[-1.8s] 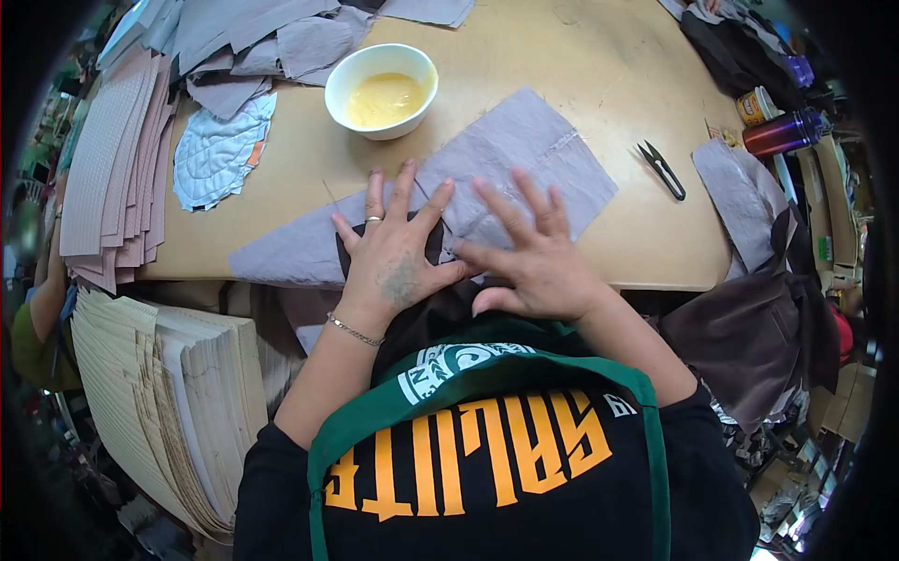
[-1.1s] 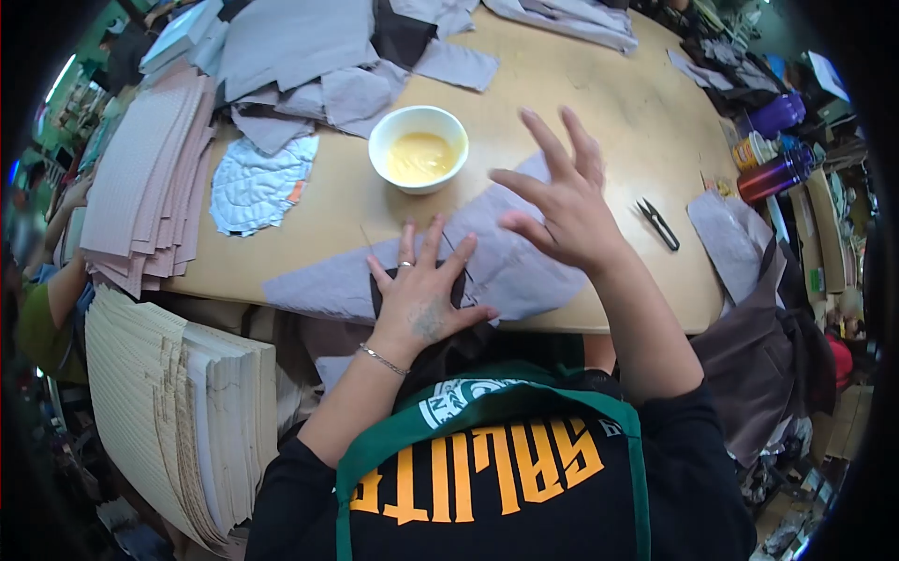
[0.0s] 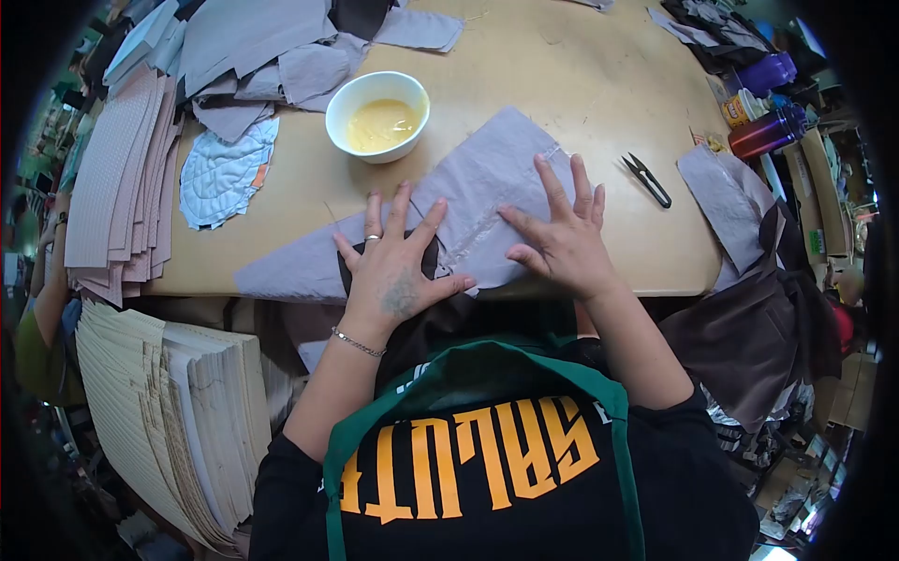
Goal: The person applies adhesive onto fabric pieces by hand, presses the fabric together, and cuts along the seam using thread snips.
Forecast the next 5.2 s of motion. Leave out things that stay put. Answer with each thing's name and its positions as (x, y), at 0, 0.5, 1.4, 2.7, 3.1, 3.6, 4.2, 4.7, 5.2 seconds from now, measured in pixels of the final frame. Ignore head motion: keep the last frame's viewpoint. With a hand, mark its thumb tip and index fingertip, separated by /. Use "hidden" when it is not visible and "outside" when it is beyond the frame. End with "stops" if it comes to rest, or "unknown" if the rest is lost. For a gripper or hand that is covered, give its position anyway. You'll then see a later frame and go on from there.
lavender and dark brown sewn fabric piece: (457, 231) (459, 227) (451, 227) (461, 225) (459, 224) (460, 231) (471, 232) (465, 232) (477, 226)
right hand: (496, 264)/(506, 217) (532, 216)/(543, 171) (476, 277)/(474, 244) (522, 221)/(507, 208) (574, 185)/(558, 166) (533, 211)/(516, 197) (539, 205)/(522, 187) (552, 214)/(536, 199) (568, 199)/(575, 155)

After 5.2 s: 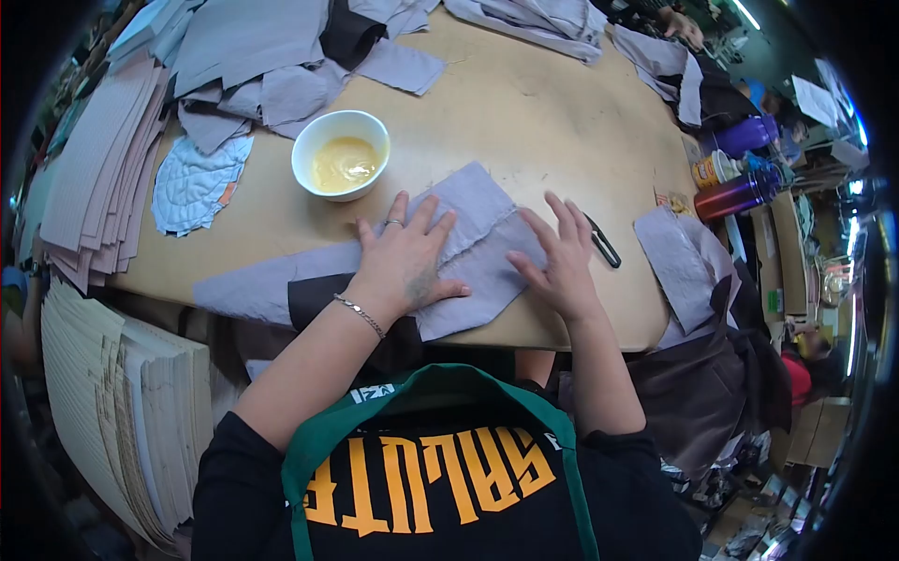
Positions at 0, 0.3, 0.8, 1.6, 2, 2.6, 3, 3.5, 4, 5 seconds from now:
lavender and dark brown sewn fabric piece: (421, 273) (422, 273) (431, 282) (434, 283) (434, 279) (453, 296) (509, 261) stops
cardboard square with dried glue lumps: (673, 202) (673, 202) (673, 202) (673, 202) (673, 202) (673, 202) (672, 203) (542, 162) stops
left hand: (462, 292)/(447, 215) (462, 292)/(448, 214) (505, 272)/(480, 192) (511, 276)/(483, 193) (493, 206)/(471, 178) (407, 282)/(400, 233) (223, 333)/(243, 264) (517, 239)/(515, 171) (537, 198)/(518, 132) (538, 195)/(516, 133)
right hand: (514, 255)/(526, 213) (494, 260)/(496, 219) (501, 266)/(504, 226) (562, 215)/(566, 195) (561, 252)/(580, 212) (564, 248)/(593, 210) (691, 203)/(711, 193) (547, 180)/(547, 139) (539, 175)/(555, 151) (562, 192)/(586, 171)

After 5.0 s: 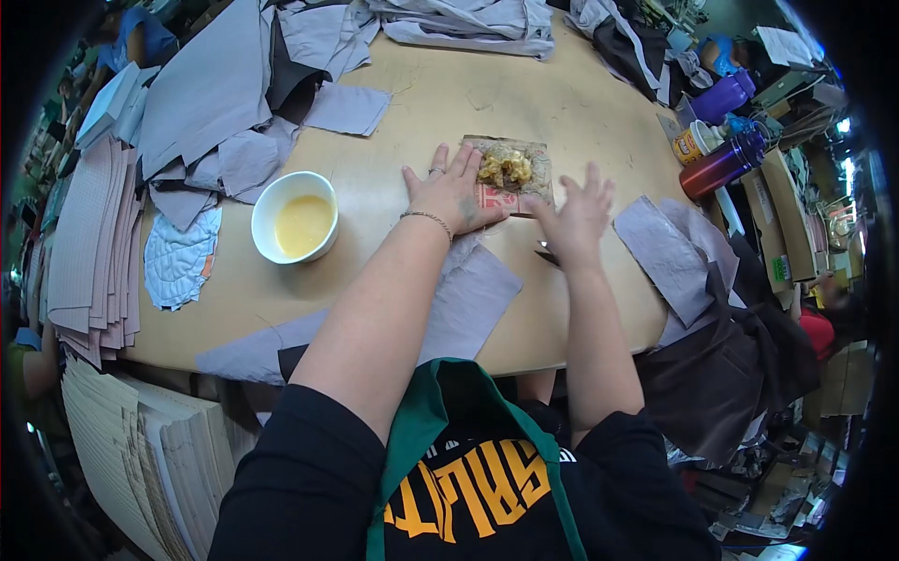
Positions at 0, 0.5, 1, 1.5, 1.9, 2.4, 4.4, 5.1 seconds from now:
lavender and dark brown sewn fabric piece: (442, 309) (442, 309) (442, 309) (442, 309) (442, 309) (442, 309) (150, 508) (270, 495)
cardboard square with dried glue lumps: (506, 175) (501, 170) (502, 173) (498, 173) (506, 173) (504, 174) hidden (508, 147)
right hand: (528, 206)/(550, 179) (517, 203)/(504, 184) (526, 162)/(518, 147) (515, 168)/(512, 150) (540, 166)/(546, 141) (547, 170)/(564, 147) unknown

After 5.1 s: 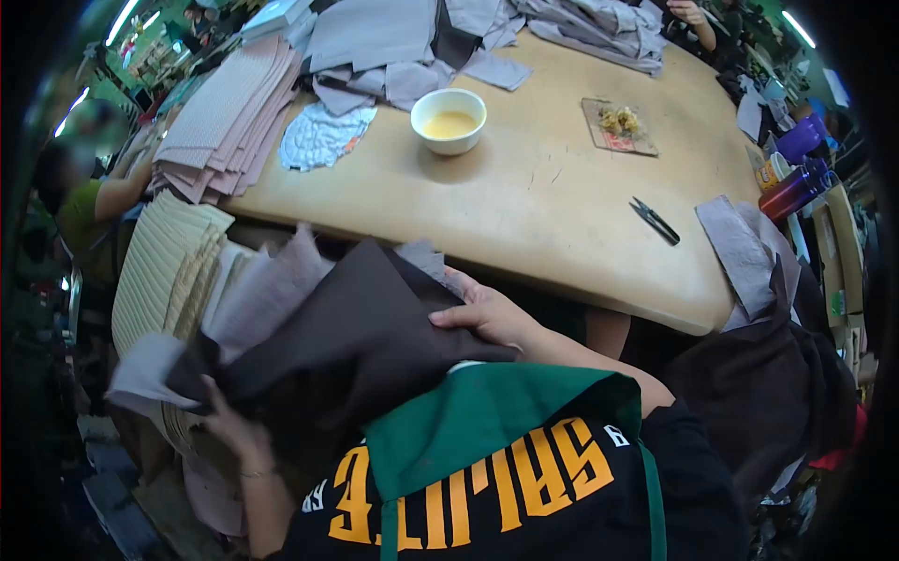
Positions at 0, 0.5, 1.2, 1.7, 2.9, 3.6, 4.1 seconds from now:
lavender and dark brown sewn fabric piece: (323, 330) (365, 305) (321, 275) (303, 291) (359, 291) (277, 371) (455, 245)
left hand: (202, 377)/(205, 379) (362, 341)/(326, 282) (264, 248)/(291, 234) (216, 285)/(233, 280) (343, 304)/(325, 297) (229, 438)/(229, 441) (395, 208)/(376, 219)
right hand: (430, 315)/(438, 270) (367, 250)/(399, 215) (371, 304)/(371, 226) (395, 278)/(386, 264) (468, 297)/(454, 286) (322, 335)/(311, 324) (538, 179)/(558, 184)

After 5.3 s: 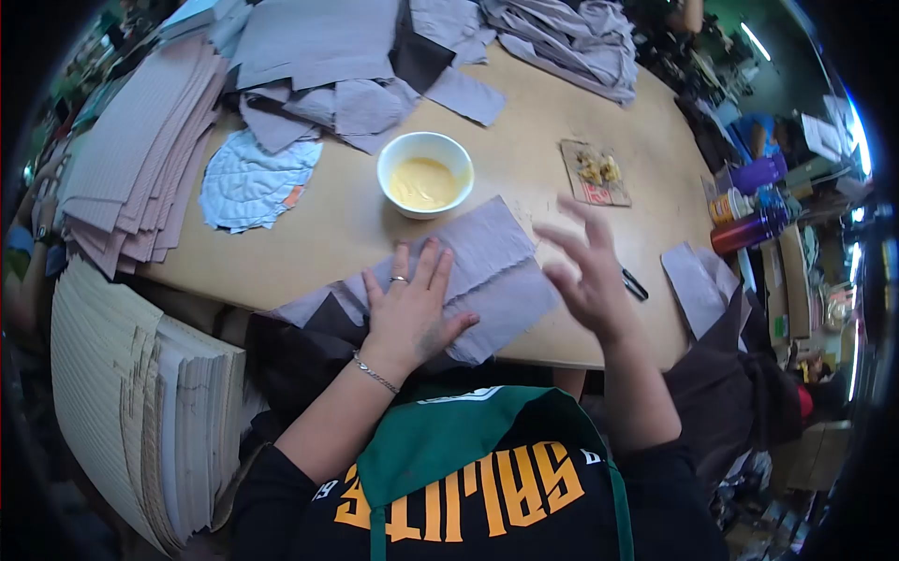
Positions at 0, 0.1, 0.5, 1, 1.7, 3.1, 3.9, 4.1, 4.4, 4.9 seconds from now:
lavender and dark brown sewn fabric piece: (428, 295) (417, 294) (407, 302) (414, 303) (424, 293) (415, 301) (419, 298) (415, 300) (415, 301) (409, 306)
left hand: (469, 318)/(444, 253) (471, 318)/(445, 253) (469, 315)/(442, 253) (498, 301)/(489, 244) (515, 299)/(500, 233) (513, 300)/(496, 235) (513, 296)/(498, 233) (509, 295)/(497, 233) (486, 312)/(474, 247) (483, 316)/(469, 248)
right hand: (536, 268)/(539, 231) (493, 208)/(493, 177) (407, 194)/(444, 183) (528, 164)/(529, 178) (528, 253)/(522, 251) (413, 188)/(448, 177) (531, 278)/(527, 247) (518, 289)/(512, 261) (513, 292)/(505, 267) (477, 314)/(487, 277)

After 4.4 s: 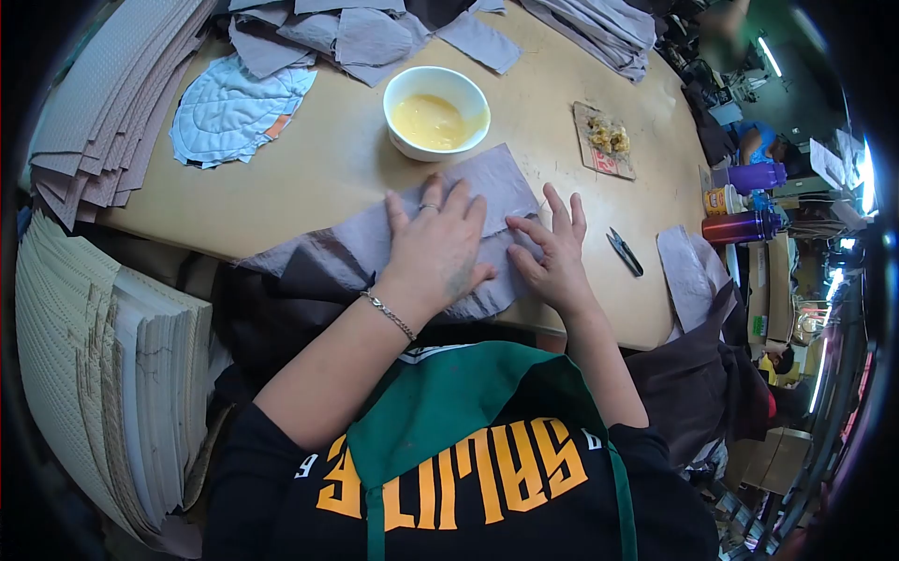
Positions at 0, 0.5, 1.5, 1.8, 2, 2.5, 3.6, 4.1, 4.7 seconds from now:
lavender and dark brown sewn fabric piece: (407, 252) (401, 258) (404, 266) (401, 268) (400, 265) (397, 258) (404, 266) (397, 268) (407, 255)
left hand: (487, 270)/(480, 197) (482, 274)/(474, 199) (449, 292)/(426, 221) (448, 291)/(424, 223) unknown
right hand: (515, 251)/(509, 224) (476, 272)/(489, 232) (420, 123)/(457, 125) (432, 113)/(471, 105) (462, 130)/(498, 116) (431, 318)/(440, 267) (428, 119)/(455, 113) (445, 101)/(488, 94) (492, 266)/(496, 230)

